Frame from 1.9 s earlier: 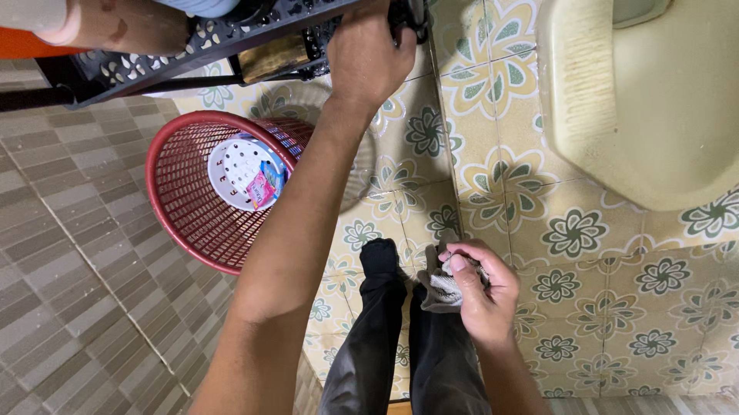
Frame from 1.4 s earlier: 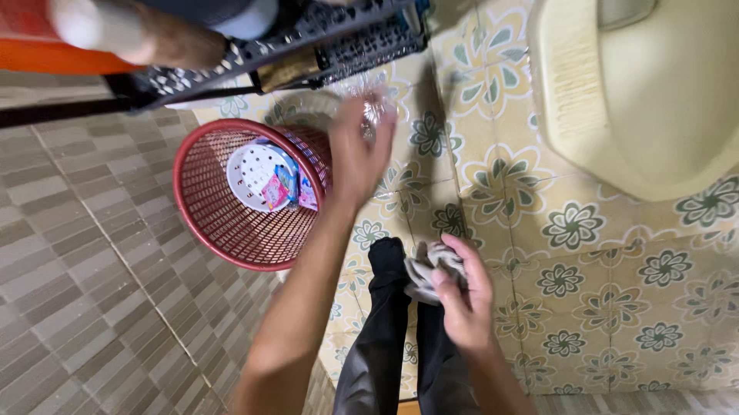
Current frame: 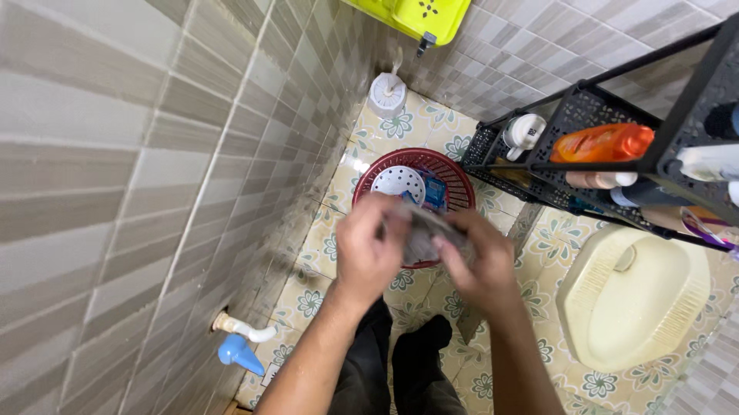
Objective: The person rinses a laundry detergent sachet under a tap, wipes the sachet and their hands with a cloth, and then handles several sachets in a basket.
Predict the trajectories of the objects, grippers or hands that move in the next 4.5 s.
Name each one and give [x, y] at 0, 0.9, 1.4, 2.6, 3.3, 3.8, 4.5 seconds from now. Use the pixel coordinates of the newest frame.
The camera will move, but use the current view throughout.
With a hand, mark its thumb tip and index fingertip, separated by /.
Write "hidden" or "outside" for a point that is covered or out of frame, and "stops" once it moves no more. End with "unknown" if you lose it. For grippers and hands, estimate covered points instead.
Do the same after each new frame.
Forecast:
grey cloth: [423, 231] [382, 109] [389, 75] [395, 118] hidden hidden hidden
blue Downy sachet strip: [433, 191] [433, 191] [433, 191] [433, 191] [451, 193] [406, 282] [309, 312]
left hand: [406, 219]/[404, 211] [345, 48]/[352, 56] [368, 37]/[358, 34] [369, 234]/[355, 221] [359, 279]/[357, 264] [366, 278]/[408, 272] [281, 340]/[301, 291]
right hand: [439, 236]/[443, 219] [411, 70]/[416, 51] [422, 35]/[428, 29] [439, 209]/[442, 206] [451, 201]/[467, 194] [417, 312]/[415, 309] [293, 383]/[297, 348]

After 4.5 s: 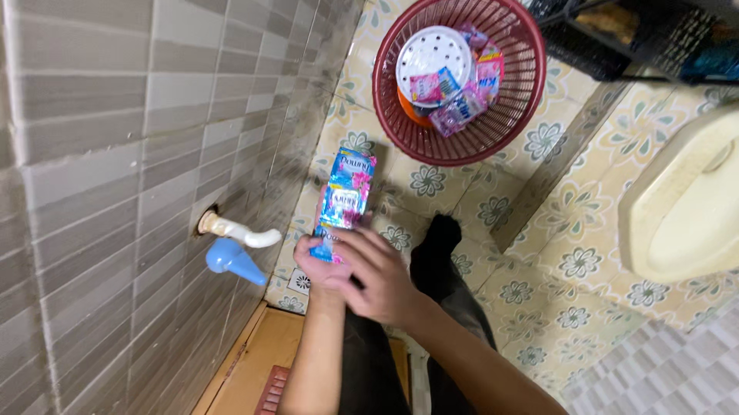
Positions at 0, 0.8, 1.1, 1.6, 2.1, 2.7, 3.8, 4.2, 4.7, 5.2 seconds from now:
blue Downy sachet strip: [343, 204] [219, 268] [222, 249] [230, 231] [234, 267] [230, 230] [241, 213] [242, 219] [245, 225] [249, 230]
left hand: [313, 237]/[329, 183] [245, 229]/[280, 194] [254, 223]/[290, 186] [259, 202]/[289, 176] [260, 221]/[296, 195] [259, 212]/[293, 183] [266, 201]/[300, 173] [274, 204]/[293, 174] [262, 214]/[302, 187] [246, 211]/[297, 173]
right hand: [334, 281]/[336, 244] [276, 263]/[277, 231] [269, 221]/[294, 180] [257, 251]/[268, 211] [270, 180]/[299, 167] [256, 209]/[293, 168] [279, 194]/[300, 165] [273, 203]/[294, 163] [282, 208]/[300, 170] [288, 213]/[306, 173]

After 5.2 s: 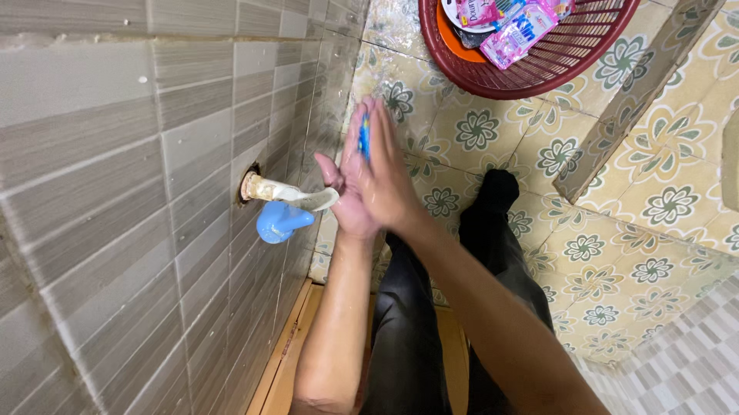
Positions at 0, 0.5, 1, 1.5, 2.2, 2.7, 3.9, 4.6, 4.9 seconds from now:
blue Downy sachet strip: [364, 138] [352, 156] [362, 175] [369, 150] [362, 157] [357, 128] [362, 141] [359, 137] [364, 174]
left hand: [313, 152]/[361, 105] [308, 166]/[352, 118] [315, 132]/[353, 111] [318, 140]/[362, 105] [311, 122]/[366, 80] [307, 138]/[358, 97] unknown
right hand: [355, 153]/[372, 104] [346, 173]/[359, 123] [359, 193]/[368, 160] [344, 199]/[359, 157] [338, 164]/[356, 107] [314, 217]/[337, 157] [326, 223]/[343, 181] [328, 217]/[341, 164] [326, 141]/[356, 89]

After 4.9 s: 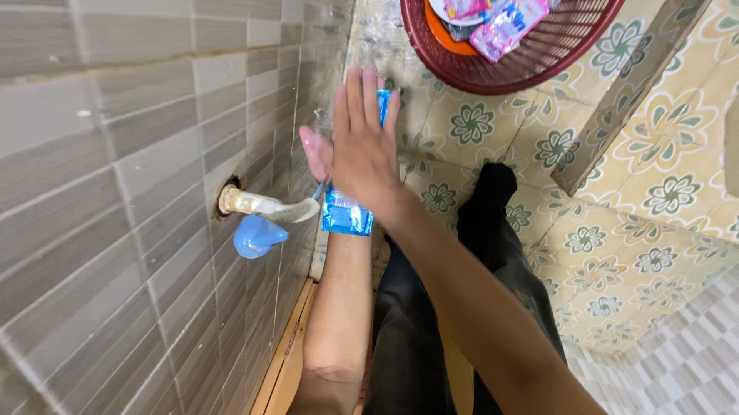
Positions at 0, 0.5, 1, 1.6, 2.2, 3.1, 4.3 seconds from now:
blue Downy sachet strip: [356, 173] [348, 158] [346, 169] [398, 126] outside hidden hidden
blue tap handle: [257, 236] [257, 236] [261, 239] [256, 71] stops
right hand: [316, 139]/[345, 85] [280, 252]/[283, 198] [266, 251]/[285, 237] [413, 197]/[412, 168] unknown

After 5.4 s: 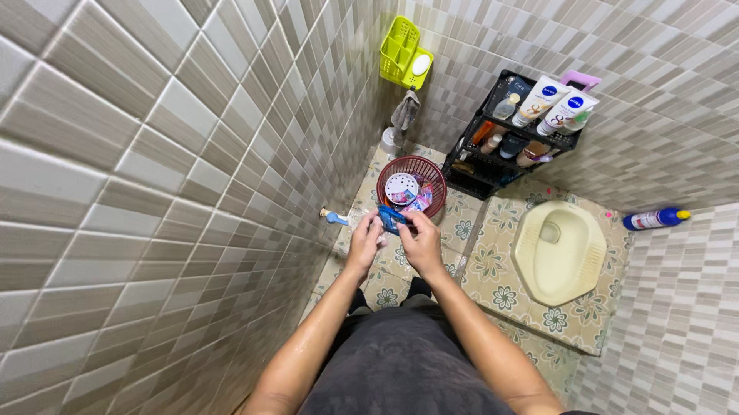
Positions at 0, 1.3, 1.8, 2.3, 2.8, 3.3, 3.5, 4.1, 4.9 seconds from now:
grey cloth: [404, 114] [406, 93] [413, 129] [440, 265] [502, 294] [596, 336] [602, 348] [533, 324] [544, 363]
blue Downy sachet strip: [391, 219] [376, 209] [370, 228] [365, 255] [411, 260] [455, 268] [438, 260] [507, 264] [545, 293]
left hand: [383, 220]/[381, 210] [361, 194]/[379, 205] [360, 210]/[380, 219] [359, 230]/[369, 249] [405, 240]/[424, 255] [453, 249]/[454, 251] [429, 253]/[438, 264] [469, 257]/[502, 280] [566, 333]/[560, 291]
right hand: [401, 224]/[402, 215] [405, 110]/[407, 111] [424, 132]/[421, 136] [463, 242]/[454, 239] [501, 279]/[491, 270] [567, 319]/[562, 298] [571, 321]/[563, 305] [469, 324]/[462, 307] [525, 285]/[510, 266]

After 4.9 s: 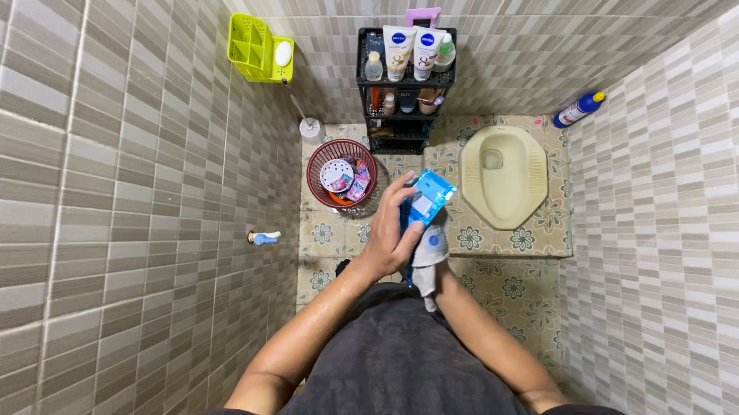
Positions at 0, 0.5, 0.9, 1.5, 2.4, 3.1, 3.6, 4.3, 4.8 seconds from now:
grey cloth: [428, 258] [388, 228] [382, 245] [446, 175] [404, 245] [394, 227] [406, 241] [404, 192] [401, 202]
blue Downy sachet strip: [426, 202] [376, 292] [379, 173] [376, 229] [405, 194] [370, 209] [359, 216] [409, 212] [406, 220]
left hand: [425, 225]/[417, 195] [361, 221]/[381, 199] [342, 200]/[379, 168] [325, 202]/[394, 193] [406, 204]/[403, 144] [327, 182]/[368, 173] [331, 175]/[353, 153] [399, 217]/[408, 190] [415, 228]/[415, 192]
right hand: [424, 204]/[408, 193] [370, 225]/[370, 198] [369, 268]/[365, 230] [445, 168]/[434, 148] [405, 208]/[380, 187] [386, 203]/[377, 199] [399, 224]/[386, 218] [413, 203]/[412, 181] [430, 196]/[418, 192]

